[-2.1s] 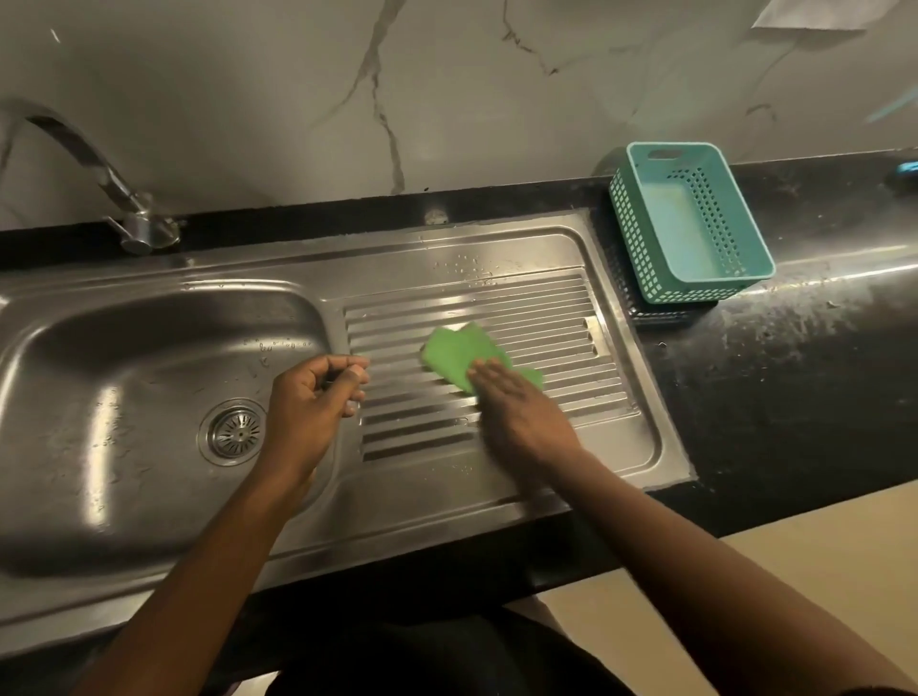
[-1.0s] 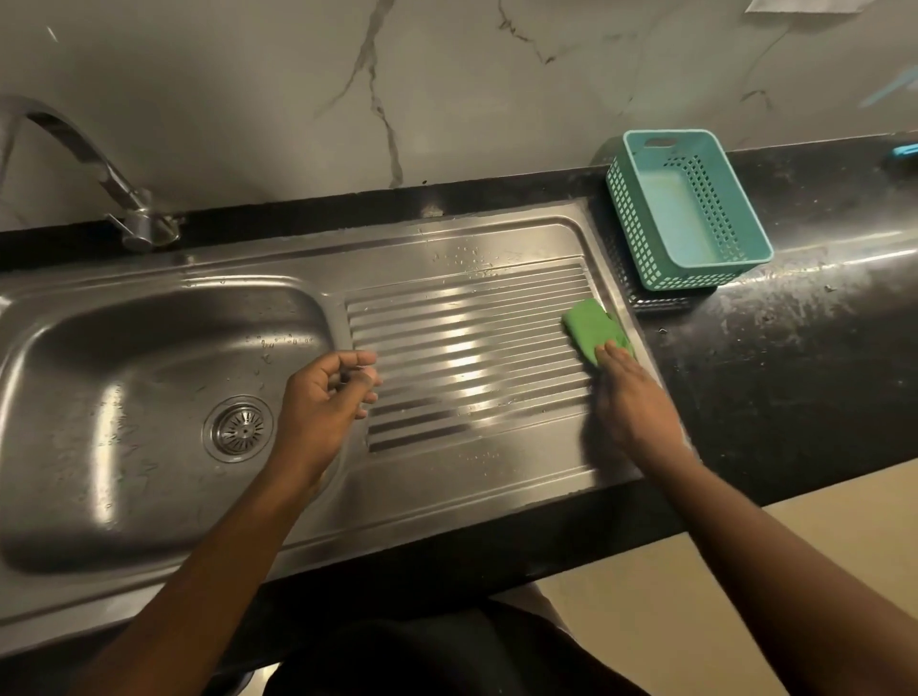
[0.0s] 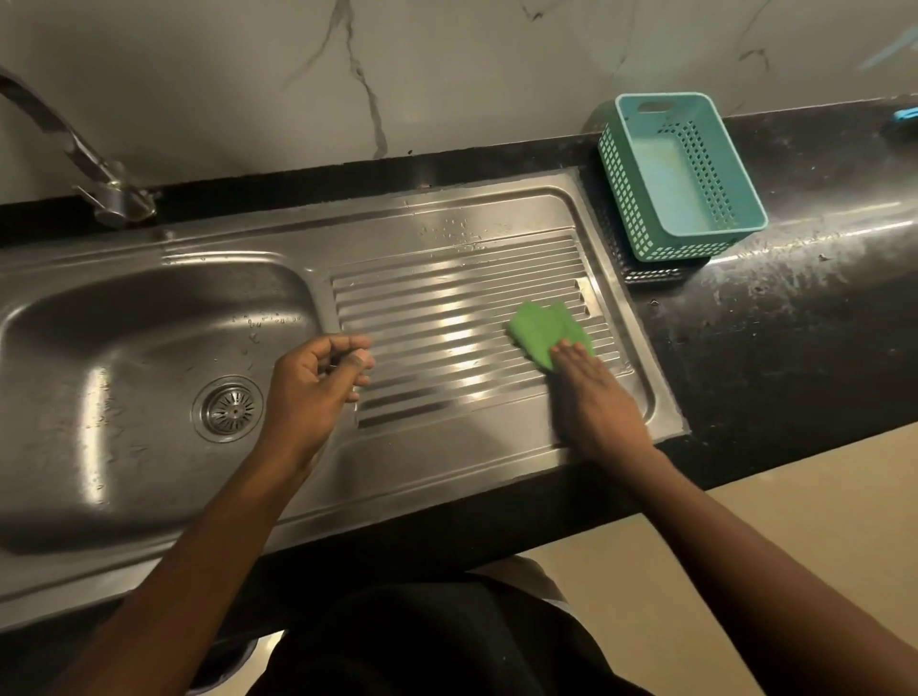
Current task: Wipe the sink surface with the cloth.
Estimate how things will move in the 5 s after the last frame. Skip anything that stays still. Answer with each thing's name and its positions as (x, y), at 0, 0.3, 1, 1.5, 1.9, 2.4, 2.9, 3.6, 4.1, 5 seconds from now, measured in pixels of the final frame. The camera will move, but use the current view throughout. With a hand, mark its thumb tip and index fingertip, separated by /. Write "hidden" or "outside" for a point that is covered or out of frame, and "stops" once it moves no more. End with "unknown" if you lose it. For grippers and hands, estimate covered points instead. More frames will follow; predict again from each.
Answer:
green cleaning cloth: (549, 334) (522, 338) (585, 343) (440, 392) (418, 428) (570, 401) (402, 431) (657, 305) (612, 361) (609, 347)
left hand: (359, 353)/(368, 338) (337, 358)/(344, 344) (370, 386)/(378, 371) (374, 393)/(384, 381) (348, 372)/(357, 361) (343, 380)/(353, 367) (370, 367)/(380, 357) (386, 372)/(392, 357) (389, 361)/(395, 348) (403, 366)/(410, 354)
right hand: (568, 384)/(560, 351) (514, 394)/(522, 353) (603, 396)/(591, 354) (435, 445)/(424, 395) (438, 474)/(414, 429) (557, 442)/(557, 395) (448, 428)/(430, 404) (642, 349)/(650, 306) (600, 382)/(621, 350) (618, 378)/(614, 352)

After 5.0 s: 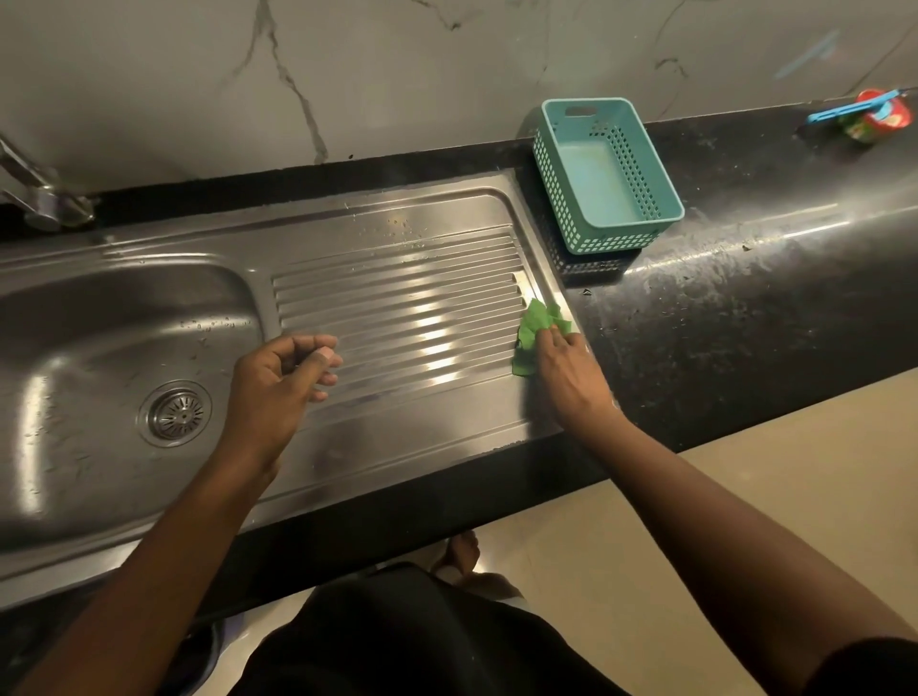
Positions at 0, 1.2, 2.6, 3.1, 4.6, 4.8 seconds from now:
green cleaning cloth: (539, 333) (518, 367) (239, 463) (540, 347) (493, 241) (474, 237)
left hand: (324, 351)/(333, 339) (250, 363)/(260, 353) (235, 351)/(246, 341) (257, 351)/(265, 339) (237, 325)/(246, 315) (235, 329)/(244, 319)
right hand: (548, 362)/(545, 338) (509, 401)/(514, 370) (264, 515)/(240, 475) (549, 404)/(538, 360) (505, 294)/(491, 258) (469, 281)/(463, 265)

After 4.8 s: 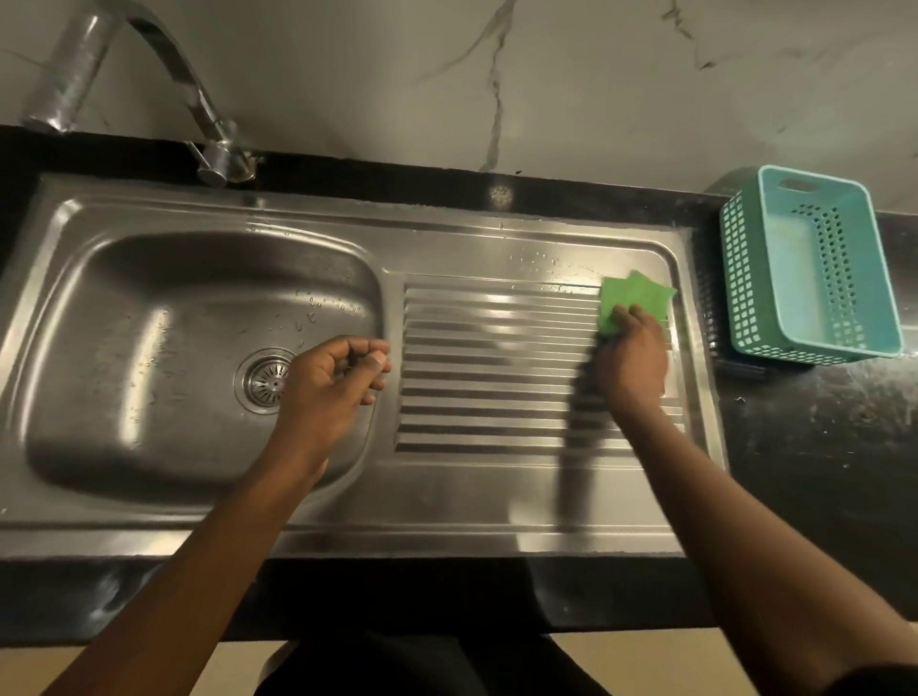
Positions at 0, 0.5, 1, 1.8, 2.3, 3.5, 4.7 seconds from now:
green cleaning cloth: (634, 304) (495, 271) (528, 275) (628, 251) (393, 249) (332, 220) (598, 327)
left hand: (376, 356)/(387, 347) (372, 345)/(384, 336) (359, 348)/(370, 337) (353, 356)/(365, 347) (331, 350)/(342, 340) (311, 347)/(324, 336) (316, 383)/(330, 372)
right hand: (612, 351)/(608, 328) (505, 321)/(492, 280) (509, 318)/(509, 295) (605, 282)/(610, 262) (421, 290)/(405, 250) (352, 270)/(334, 222) (597, 388)/(606, 348)

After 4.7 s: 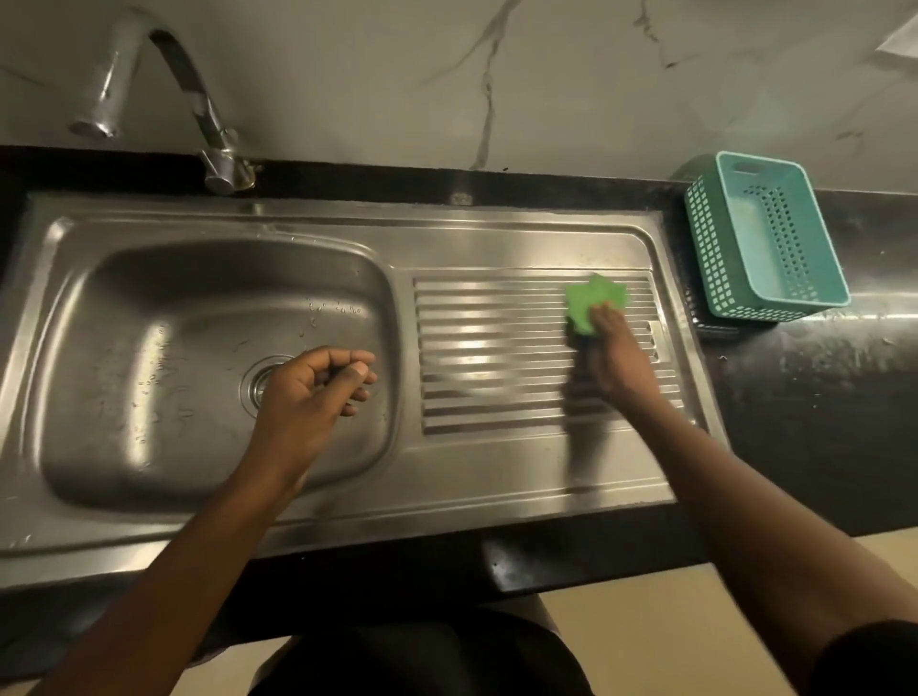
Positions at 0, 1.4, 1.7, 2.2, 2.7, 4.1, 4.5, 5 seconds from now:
green cleaning cloth: (594, 303) (393, 285) (395, 409) (289, 538) (67, 558) outside outside outside
left hand: (355, 369)/(367, 357) (288, 495)/(298, 478) (220, 507)/(227, 493) (88, 527)/(96, 507) outside outside outside outside
right hand: (599, 358)/(602, 322) (412, 324)/(397, 279) (425, 449)/(389, 408) (340, 561)/(279, 538) (138, 562)/(67, 550) outside outside (36, 483)/outside

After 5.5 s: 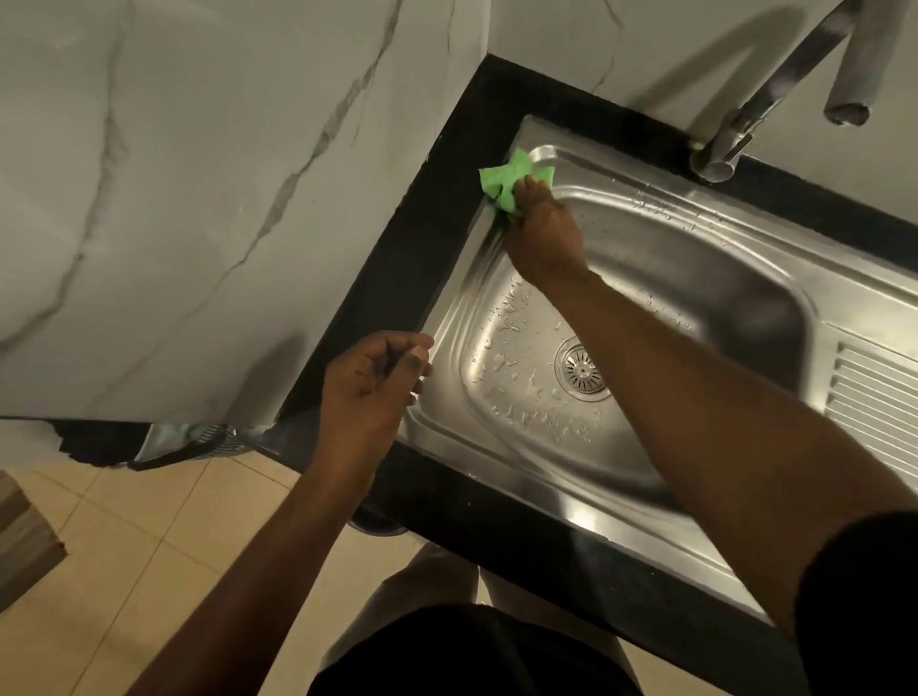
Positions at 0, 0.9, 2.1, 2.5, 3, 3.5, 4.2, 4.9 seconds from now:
green cleaning cloth: (514, 182) (528, 162) (789, 256) (580, 173) (812, 283) (785, 246) (548, 138) (800, 289)
left hand: (418, 354)/(423, 344) (443, 317)/(450, 309) (509, 328)/(526, 320) (494, 318)/(510, 310) (547, 326)/(566, 320) (504, 326)/(520, 316) (483, 303)/(497, 296) (499, 322)/(515, 313)
right hand: (511, 215)/(520, 184) (535, 187)/(540, 181) (743, 306)/(779, 253) (572, 215)/(572, 166) (805, 326)/(808, 281) (734, 275)/(782, 236) (531, 183)/(534, 141) (833, 280)/(816, 258)

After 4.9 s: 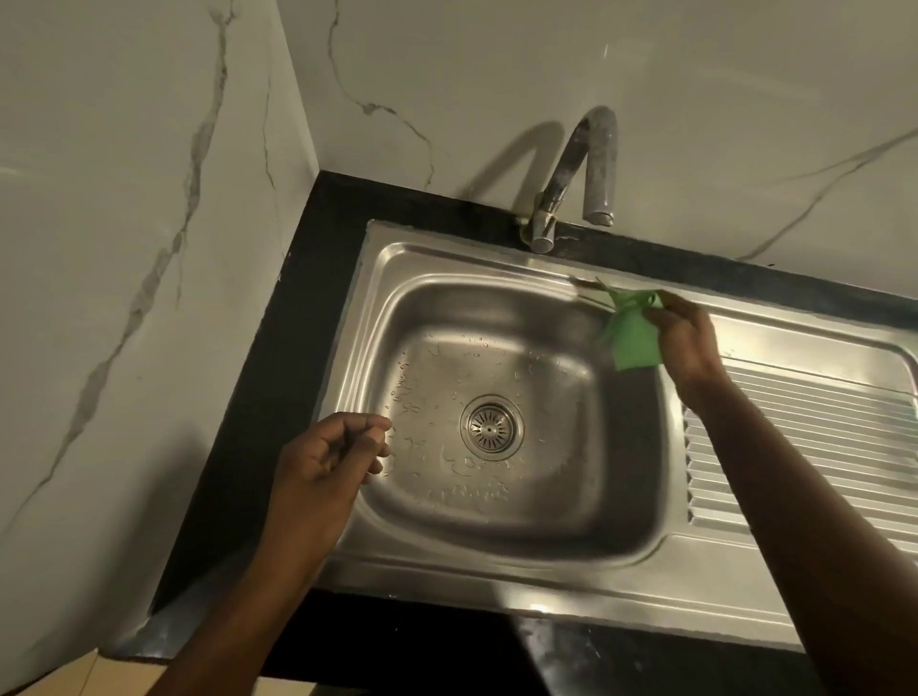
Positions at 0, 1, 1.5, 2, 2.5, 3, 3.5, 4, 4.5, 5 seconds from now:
green cleaning cloth: (631, 326) (461, 267) (442, 265) (631, 318) (670, 474) (645, 576) outside (743, 581) (904, 629) (784, 608)
left hand: (376, 434)/(388, 424) (363, 454)/(376, 442) (349, 464)/(362, 455) (371, 481)/(384, 469) (478, 487)/(497, 485) (591, 512)/(613, 511) (737, 583)/(770, 582) (795, 612)/(828, 609) (792, 622)/(824, 621) (776, 618)/(809, 612)
right hand: (651, 314)/(634, 299) (477, 296)/(472, 262) (464, 296)/(427, 247) (649, 359)/(639, 309) (652, 498)/(635, 480) (698, 613)/(648, 564) (914, 578)/(900, 531) (739, 636)/(711, 605) (877, 657)/(874, 603) (797, 615)/(777, 591)

